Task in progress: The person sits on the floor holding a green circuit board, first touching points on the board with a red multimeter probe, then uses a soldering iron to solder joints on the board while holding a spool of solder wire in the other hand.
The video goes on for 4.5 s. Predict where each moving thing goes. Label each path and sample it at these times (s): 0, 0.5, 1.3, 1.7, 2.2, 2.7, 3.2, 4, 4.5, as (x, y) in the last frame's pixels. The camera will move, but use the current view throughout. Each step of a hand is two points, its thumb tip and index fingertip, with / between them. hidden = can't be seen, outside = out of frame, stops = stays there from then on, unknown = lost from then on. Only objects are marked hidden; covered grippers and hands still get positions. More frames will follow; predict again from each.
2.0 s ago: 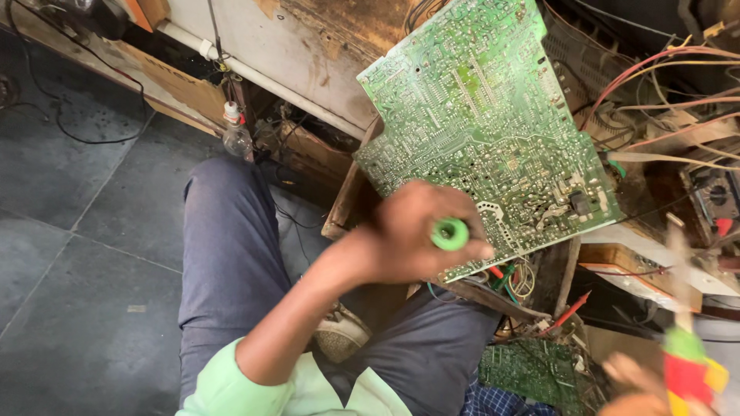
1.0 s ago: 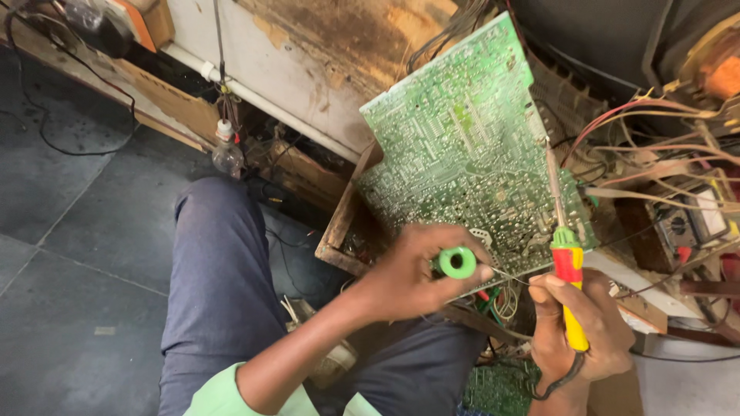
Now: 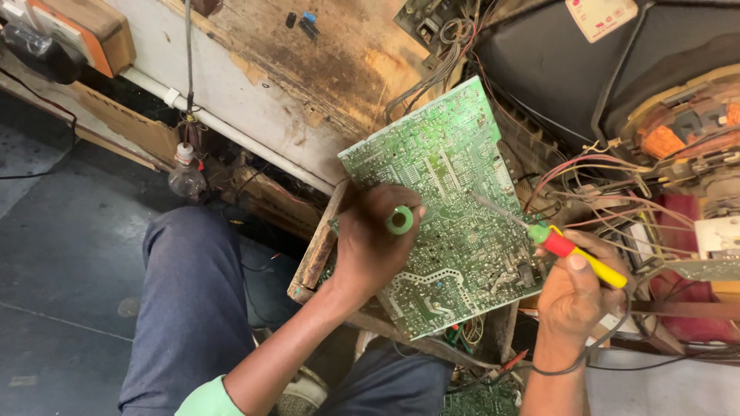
right hand: (579, 259)/(574, 245) (575, 257)/(572, 241) (592, 248)/(572, 246) (595, 238)/(575, 248) (600, 233)/(576, 247) (594, 242)/(570, 253) stops

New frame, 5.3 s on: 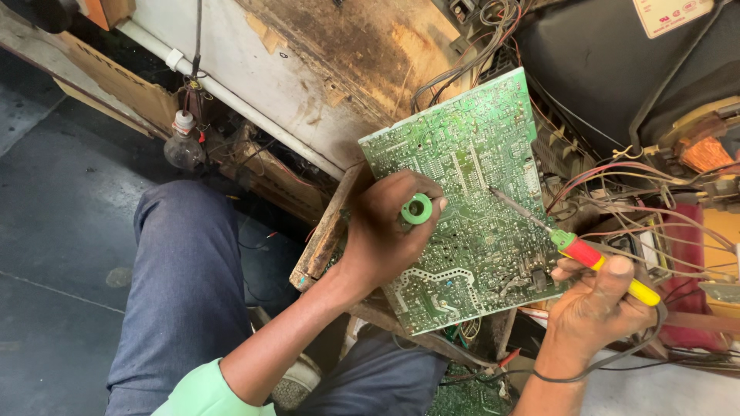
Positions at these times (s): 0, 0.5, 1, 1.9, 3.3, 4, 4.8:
green solder wire spool: (416, 209) (413, 205) (399, 212) (403, 223) (400, 219) stops
red and yellow soldering iron: (569, 243) (568, 243) (569, 244) (556, 239) stops
left hand: (440, 202)/(433, 200) (438, 199)/(432, 196) (425, 205)/(419, 200) (427, 215)/(421, 212) stops
right hand: (622, 262)/(596, 268) (621, 261)/(596, 267) (628, 260)/(597, 264) (608, 250)/(583, 257) stops

